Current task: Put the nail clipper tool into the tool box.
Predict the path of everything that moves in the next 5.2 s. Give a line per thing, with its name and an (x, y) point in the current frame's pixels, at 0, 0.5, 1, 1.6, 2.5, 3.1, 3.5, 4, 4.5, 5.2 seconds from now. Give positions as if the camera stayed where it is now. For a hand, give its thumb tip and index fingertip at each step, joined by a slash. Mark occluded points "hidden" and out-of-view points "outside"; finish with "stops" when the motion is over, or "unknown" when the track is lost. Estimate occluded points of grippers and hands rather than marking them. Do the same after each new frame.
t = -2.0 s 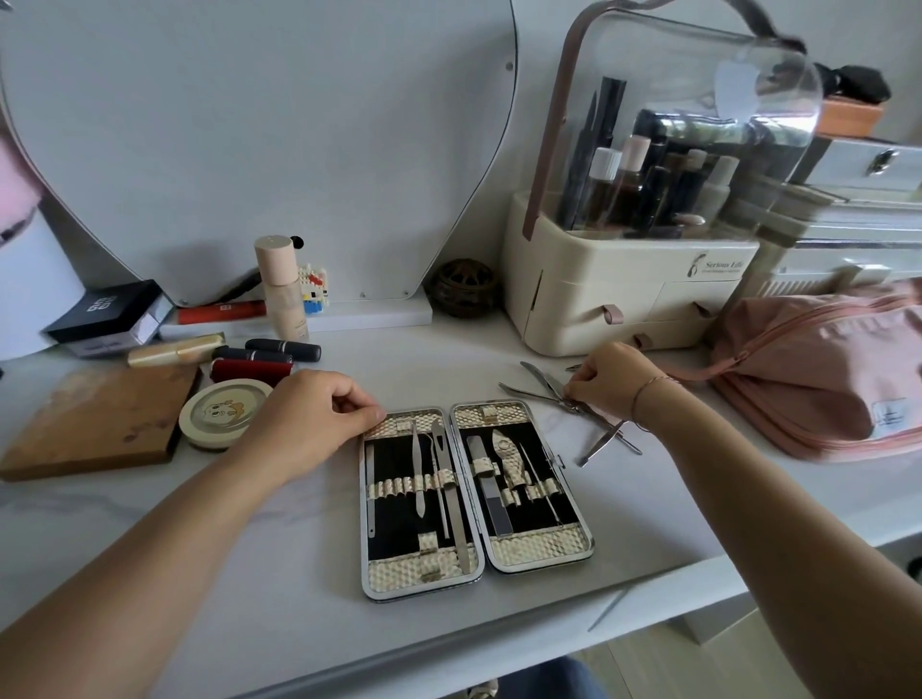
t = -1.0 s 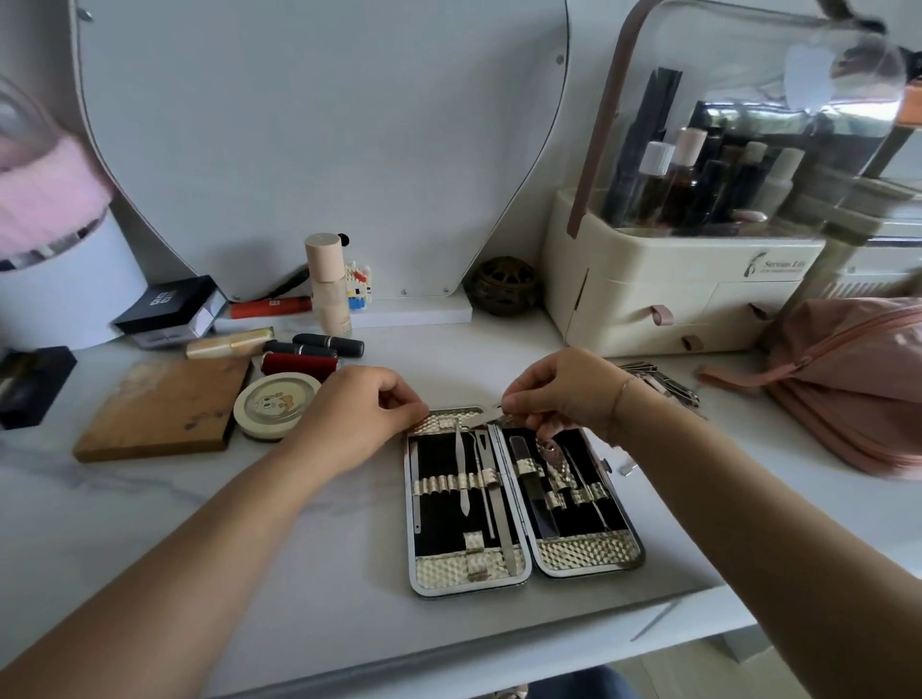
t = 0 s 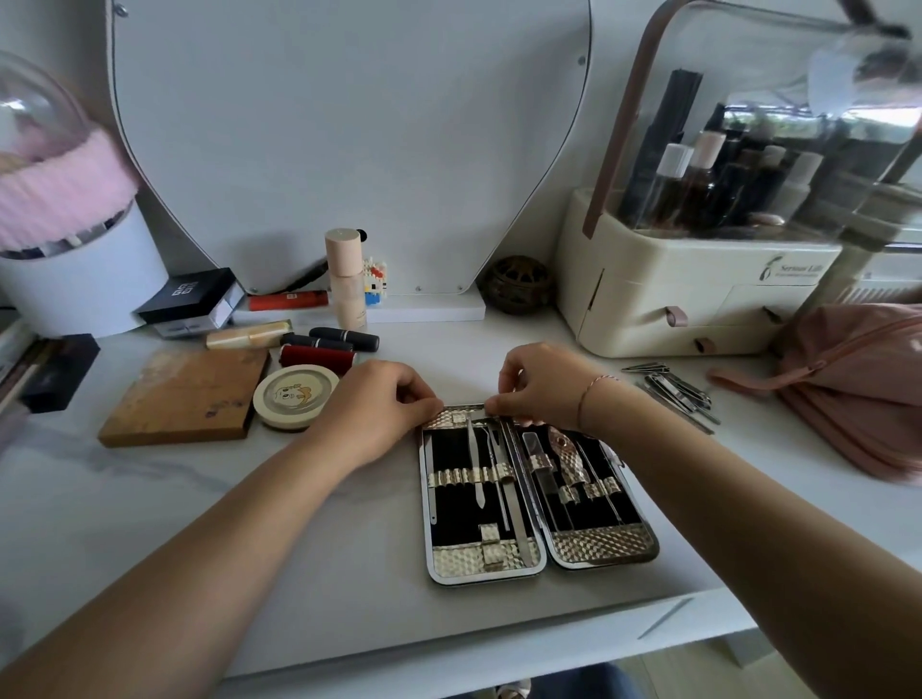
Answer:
steel cuticle pusher: (660, 455) (660, 455) (660, 455) (660, 455) (660, 455) (651, 454) (632, 414) (441, 425) (436, 437) (433, 443)
right hand: (481, 401)/(503, 403) (484, 404)/(492, 393) (531, 415)/(503, 407) (522, 419)/(495, 410) (638, 399)/(632, 394) (645, 450)/(648, 449) (607, 383)/(598, 354) (443, 388)/(434, 375) (437, 401)/(431, 386) (431, 412)/(424, 397)

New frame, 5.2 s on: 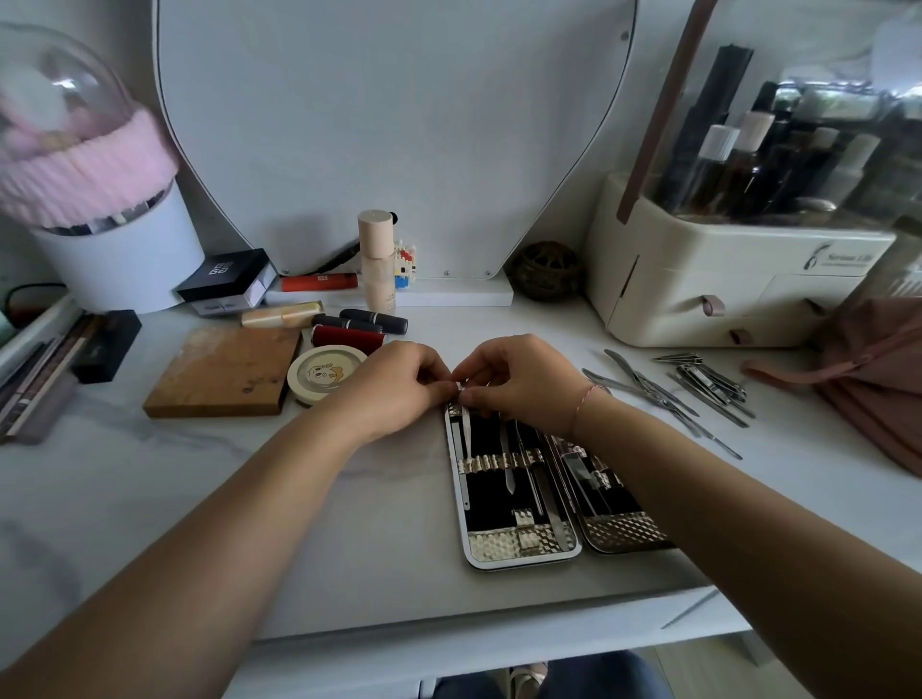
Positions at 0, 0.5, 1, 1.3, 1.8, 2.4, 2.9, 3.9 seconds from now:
steel cuticle pusher: (465, 424) (469, 419) (473, 371) (459, 357) (477, 400) (467, 426) (467, 436) (465, 443)
left hand: (459, 383)/(455, 390) (458, 383)/(459, 387) (478, 340)/(477, 357) (473, 343)/(469, 347) (468, 344)/(462, 369) (460, 387)/(462, 384) stops
right hand: (460, 395)/(453, 380) (467, 383)/(463, 363) (480, 329)/(484, 310) (475, 328)/(472, 317) (472, 357)/(475, 360) (461, 384)/(466, 381) (462, 394)/(459, 389) (477, 396)/(448, 389)

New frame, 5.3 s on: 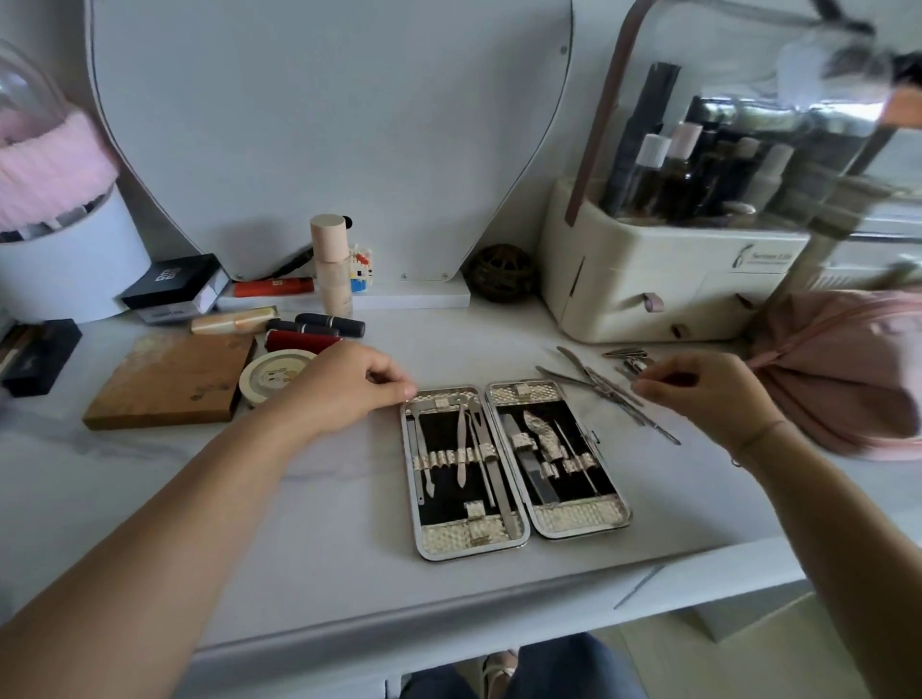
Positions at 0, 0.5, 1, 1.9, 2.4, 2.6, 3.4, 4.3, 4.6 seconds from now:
thin steel pick: (660, 429) (652, 424) (672, 408) (599, 413) (592, 400) (582, 413) (582, 457) stops
thin steel pick: hidden hidden hidden hidden hidden hidden hidden (638, 388) (603, 414)
right hand: (628, 389)/(637, 384) (650, 422)/(664, 434) (671, 413)/(668, 410) (615, 395)/(597, 391) (591, 376)/(583, 377) (580, 382)/(573, 381) (630, 364)/(633, 360) (647, 387)/(645, 399) (626, 430)/(606, 429)

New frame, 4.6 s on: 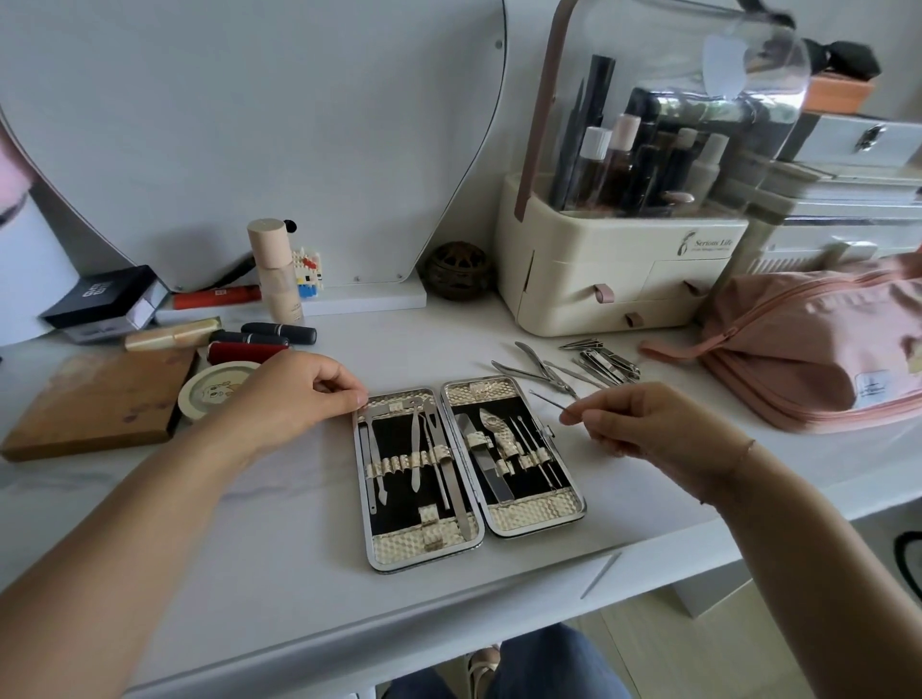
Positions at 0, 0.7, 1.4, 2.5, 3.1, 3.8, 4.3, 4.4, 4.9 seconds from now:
thin steel pick: (559, 406) (563, 410) (542, 438) (548, 451) stops
flat steel nail scraper: hidden hidden hidden (585, 396) (556, 392) (425, 390) (410, 361) (408, 362) (395, 430)
left hand: (368, 398)/(372, 396) (368, 396)/(373, 394) (368, 397)/(372, 393) (369, 398)/(372, 396) (369, 396)/(373, 394) (404, 392)/(411, 382) (402, 376)/(401, 379) (394, 364)/(396, 375) (373, 387)/(376, 389)
right hand: (580, 421)/(560, 422) (566, 382)/(551, 390) (517, 406)/(519, 395) (599, 396)/(608, 414) (562, 405)/(549, 396) (447, 386)/(449, 373) (434, 337)/(430, 341) (435, 330)/(427, 339) (399, 376)/(400, 389)

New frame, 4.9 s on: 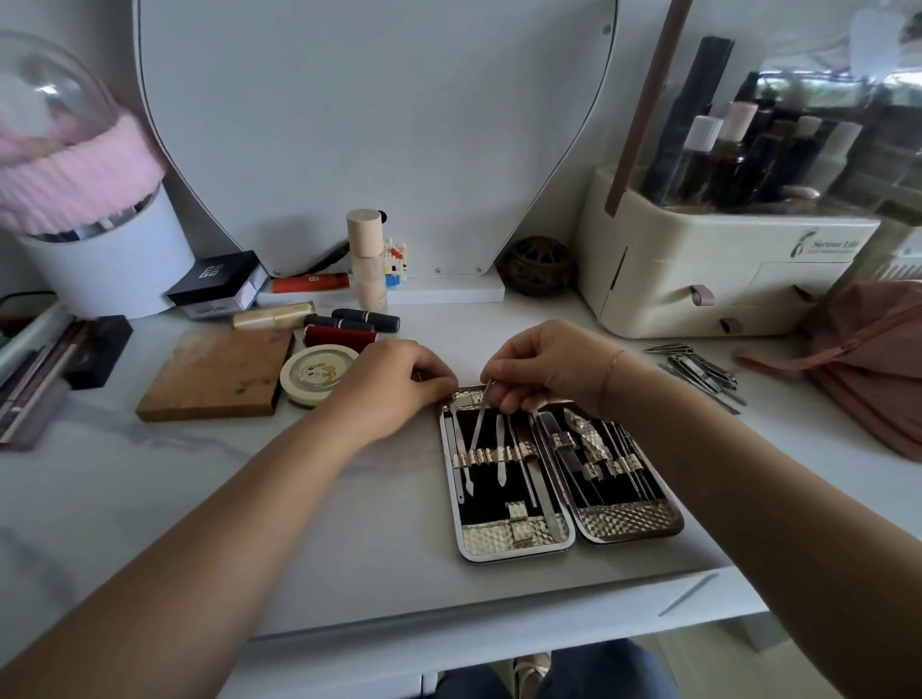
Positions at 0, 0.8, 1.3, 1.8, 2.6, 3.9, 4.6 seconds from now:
flat steel nail scraper: (478, 422) (470, 450) (478, 472) stops
steel cuticle knife: (664, 380) (664, 380) (664, 380) (664, 380) (669, 376) (481, 417) (481, 454)
right hand: (485, 369)/(485, 382) (460, 398)/(455, 393) (485, 432)/(462, 422) (668, 367)/(667, 364) (665, 373)/(665, 375) (474, 387)/(474, 380) (476, 415)/(456, 407)

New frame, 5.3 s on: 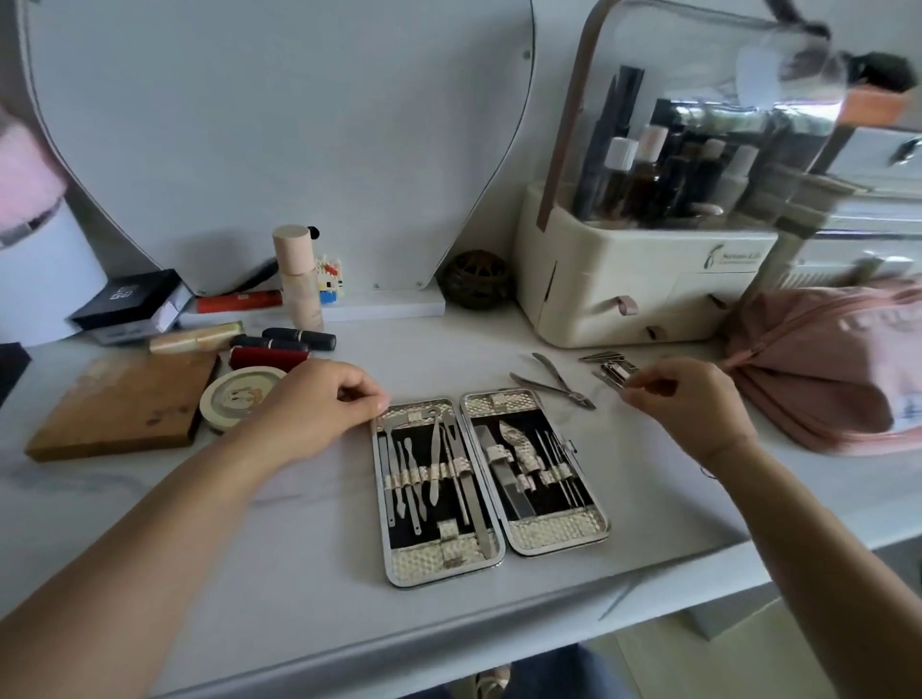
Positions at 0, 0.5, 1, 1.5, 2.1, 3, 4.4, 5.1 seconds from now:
slanted steel nail blade: (626, 396) (628, 395) (623, 430) (623, 436) (620, 423) (431, 433) (428, 473) (423, 472)
right hand: (623, 392)/(625, 390) (622, 392)/(616, 386) (618, 412)/(621, 421) (608, 421)/(628, 441) (634, 424)/(641, 443) (423, 396)/(417, 381) (414, 426)/(404, 405) (612, 396)/(620, 391)

